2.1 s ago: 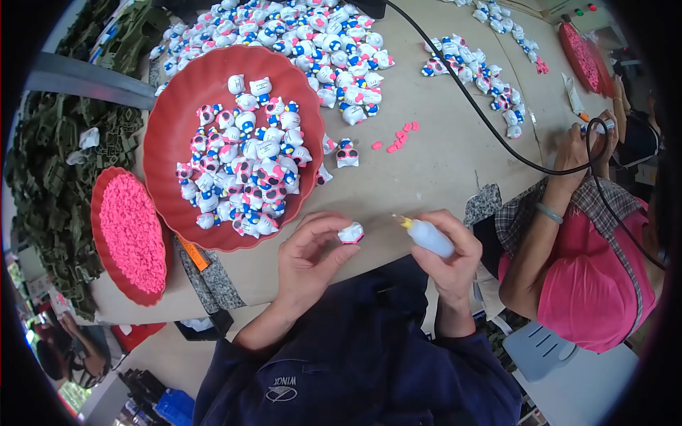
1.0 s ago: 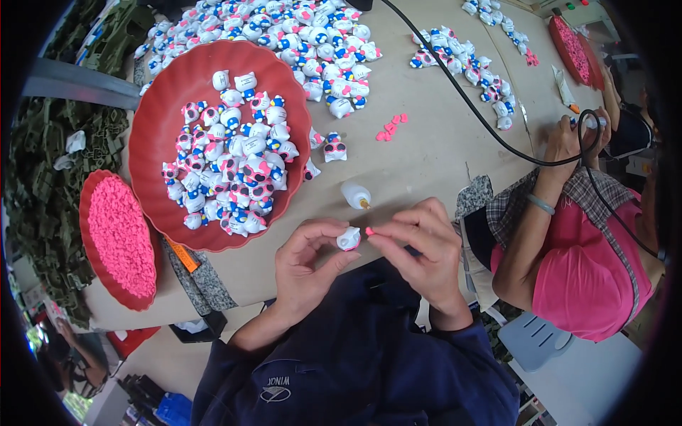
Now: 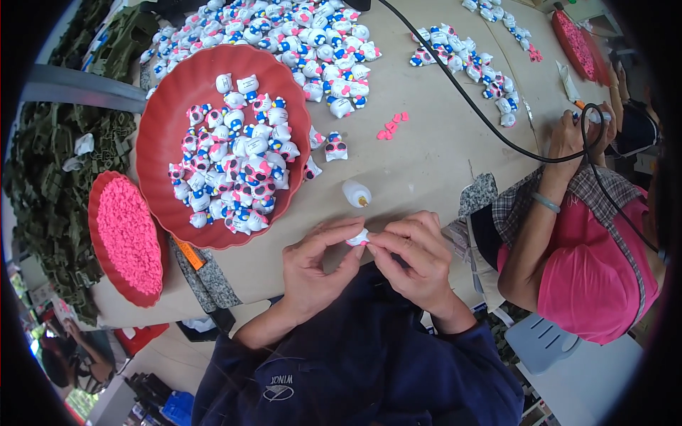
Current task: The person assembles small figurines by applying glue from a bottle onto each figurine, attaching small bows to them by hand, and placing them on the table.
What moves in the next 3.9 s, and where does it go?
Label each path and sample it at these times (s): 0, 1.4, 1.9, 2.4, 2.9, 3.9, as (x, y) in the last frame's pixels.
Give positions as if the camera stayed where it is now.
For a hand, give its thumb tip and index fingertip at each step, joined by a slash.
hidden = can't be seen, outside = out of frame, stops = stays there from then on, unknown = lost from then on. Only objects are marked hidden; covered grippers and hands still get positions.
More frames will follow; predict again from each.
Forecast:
glue bottle with yellow nozzle: (356, 193) (405, 216) (430, 249) (416, 245) (420, 243) (356, 182)
white cat figurine: (336, 147) (371, 224) (350, 216) (353, 221) (351, 220) (339, 233)
left hand: (360, 251)/(359, 224) (369, 238)/(373, 218) (354, 232)/(352, 200) (354, 236)/(357, 208) (352, 237)/(355, 208) (341, 251)/(341, 222)
right hand: (373, 247)/(376, 235) (384, 224)/(399, 196) (399, 257)/(424, 225) (391, 262)/(409, 224) (395, 257)/(414, 222) (393, 138)/(392, 127)

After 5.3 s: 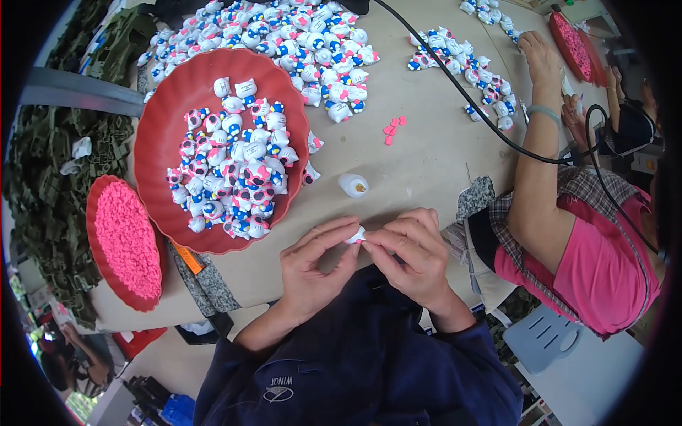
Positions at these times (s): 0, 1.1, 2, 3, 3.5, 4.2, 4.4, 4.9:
glue bottle with yellow nozzle: (353, 185) (435, 201) (452, 210) (430, 224) (434, 230) (425, 258) (419, 258) (417, 257)
white cat figurine: (310, 175) (310, 175) hidden (353, 211) (355, 228) stops
left hand: (354, 249)/(354, 226) (353, 112)/(353, 78) (307, 214)/(312, 168) (356, 214)/(354, 195) (355, 241)/(357, 209) (360, 240)/(338, 180) stops
right hand: (370, 243)/(372, 235) (418, 208)/(434, 183) (436, 213)/(451, 191) (418, 231)/(424, 203) (419, 240)/(428, 209) (401, 269)/(418, 234) (395, 268)/(412, 233) (397, 265)/(410, 234)

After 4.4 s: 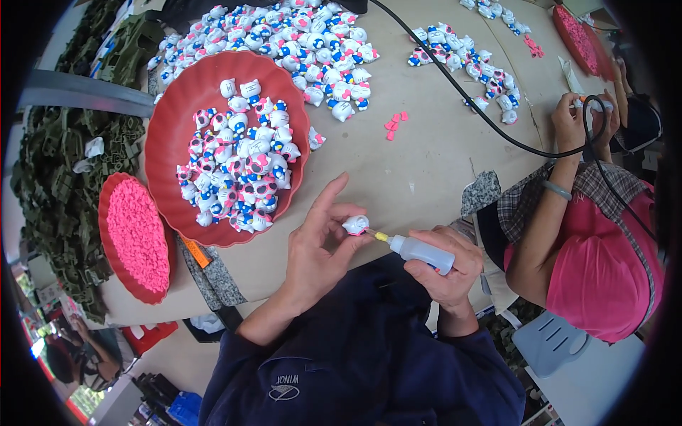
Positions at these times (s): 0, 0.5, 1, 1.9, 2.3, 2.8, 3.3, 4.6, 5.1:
glue bottle with yellow nozzle: (420, 252) (419, 252) (432, 239) (361, 179) (361, 179) (361, 179) (361, 179) (360, 185) (394, 189)
white cat figurine: (355, 225) (355, 224) (352, 223) (345, 230) (341, 230) (345, 229) (357, 234) hidden hidden
small pink bow: (390, 135) (390, 135) (390, 135) (390, 136) (390, 163) (377, 216) (366, 230) hidden hidden
left hand: (366, 236)/(342, 175) (365, 234)/(344, 177) (362, 237)/(349, 199) (358, 245)/(358, 215) (355, 248)/(351, 215) (354, 241)/(345, 215) (364, 243)/(352, 224) (272, 198)/(266, 155) (233, 146)/(219, 111)
right hand: (398, 263)/(414, 228) (399, 260)/(412, 229) (409, 251)/(422, 218) (396, 143)/(395, 131) (407, 171)/(405, 159) (387, 222)/(388, 211) (373, 238)/(374, 225) (355, 195)/(363, 170) (387, 198)/(396, 180)

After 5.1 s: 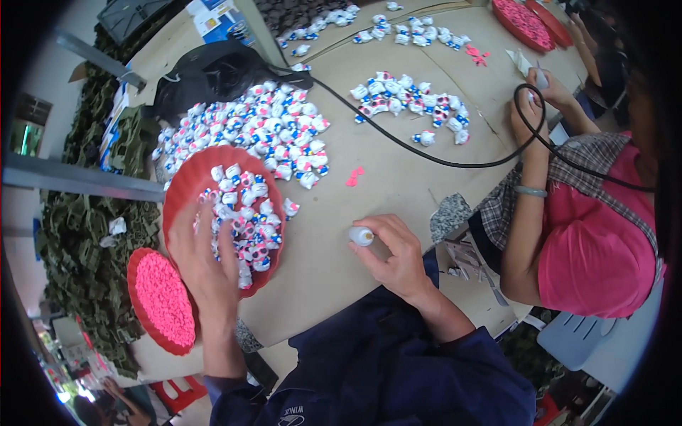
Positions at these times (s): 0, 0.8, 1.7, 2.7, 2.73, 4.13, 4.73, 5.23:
glue bottle with yellow nozzle: (361, 235) (430, 232) (368, 243) (372, 287) (372, 287) (358, 243) (337, 256) (337, 256)
white cat figurine: hidden hidden hidden (327, 273) (327, 273) (331, 277) (332, 279) (343, 283)
small pink bow: hidden hidden (358, 171) (358, 171) (358, 171) (358, 171) (351, 227) (344, 278)
left hand: (226, 224)/(210, 200) (388, 105)/(378, 94) (332, 269)/(306, 236) (333, 284)/(324, 263) (333, 284)/(324, 263) (336, 288)/(327, 268) (339, 291)/(328, 270) (353, 295)/(341, 276)
right hand: (359, 243)/(362, 227) (419, 239)/(428, 221) (363, 253)/(367, 233) (365, 300)/(365, 268) (365, 299)/(365, 268) (366, 254)/(366, 233) (378, 196)/(376, 188) (362, 284)/(357, 274)

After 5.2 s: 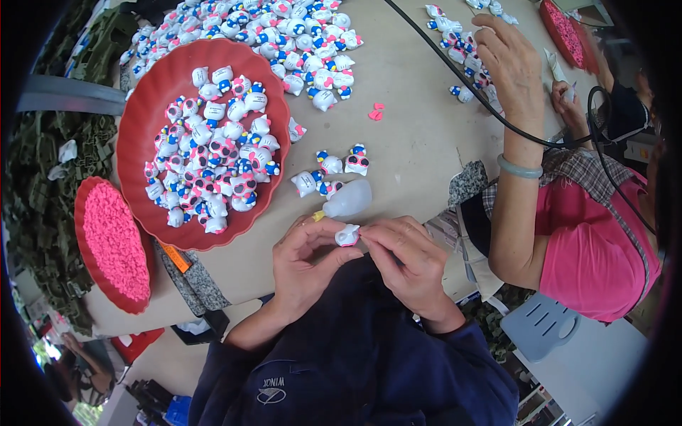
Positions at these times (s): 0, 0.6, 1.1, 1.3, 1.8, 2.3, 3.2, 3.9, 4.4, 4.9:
glue bottle with yellow nozzle: (346, 200) (346, 200) (346, 200) (346, 200) (343, 221) (395, 225) (429, 243) (411, 249) (413, 245) (365, 193)
white cat figurine: (346, 235) (350, 241) (348, 247) (342, 255) hidden hidden hidden hidden hidden hidden
white cat figurine: (332, 190) (332, 190) (332, 190) (332, 190) (332, 190) (332, 190) (341, 223) (341, 222) (336, 219) (327, 231)
small pink bow: (358, 231) (358, 242) (353, 254) (347, 261) hidden hidden hidden hidden hidden hidden
left hand: (354, 251)/(343, 226) (352, 257)/(343, 230) (349, 262)/(348, 236) (342, 268)/(340, 243) (285, 215)/(284, 199) (326, 217)/(323, 190) (341, 242)/(339, 205) (338, 236)/(338, 209) (335, 234)/(331, 206) (327, 247)/(321, 220)
right hand: (370, 239)/(369, 227) (369, 244)/(370, 230) (364, 256)/(364, 246) (357, 265)/(357, 251) (351, 235)/(350, 202) (391, 231)/(395, 210) (405, 252)/(418, 217) (387, 259)/(400, 224) (389, 254)/(402, 220) (363, 207)/(373, 182)

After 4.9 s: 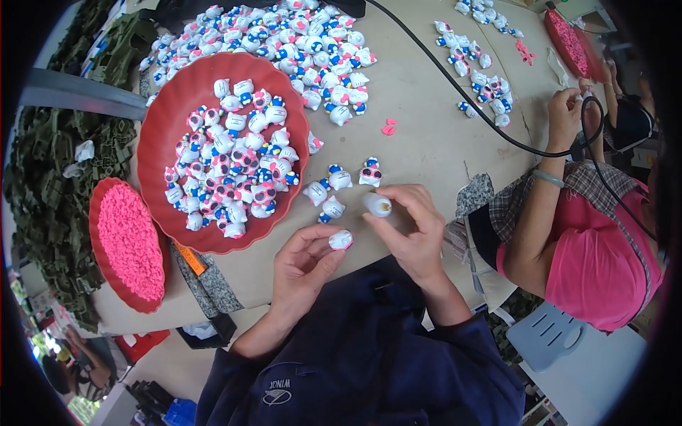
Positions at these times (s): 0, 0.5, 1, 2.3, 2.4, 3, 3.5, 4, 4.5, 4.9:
glue bottle with yellow nozzle: (376, 204) (369, 203) (369, 203) (369, 203) (369, 203) (369, 203) (383, 206) (411, 203) (438, 210) (424, 210)
white cat figurine: (340, 240) (345, 244) (354, 244) (361, 253) (364, 249) (262, 206) hidden hidden hidden hidden
white cat figurine: (370, 173) (370, 173) (370, 173) (370, 173) (370, 173) (370, 173) (370, 173) (374, 174) (377, 175) (388, 237)
small pink bow: (390, 131) (389, 131) (388, 240) (368, 255) (370, 253) hidden hidden hidden hidden hidden
left hand: (339, 255)/(334, 230) (339, 255)/(339, 226) (349, 259)/(350, 231) (356, 265)/(363, 239) (357, 267)/(365, 237) (277, 234)/(260, 199) (335, 230)/(338, 203) (380, 173)/(386, 150) (361, 188)/(374, 164) (389, 242)/(386, 216)
right hand: (374, 218)/(384, 195) (397, 141)/(399, 132) (397, 240)/(395, 230) (377, 253)/(376, 246) (378, 251)/(378, 243) (387, 231)/(390, 218) (377, 216)/(387, 193) (401, 210)/(413, 189) (421, 215)/(434, 190) (404, 219)/(417, 188)

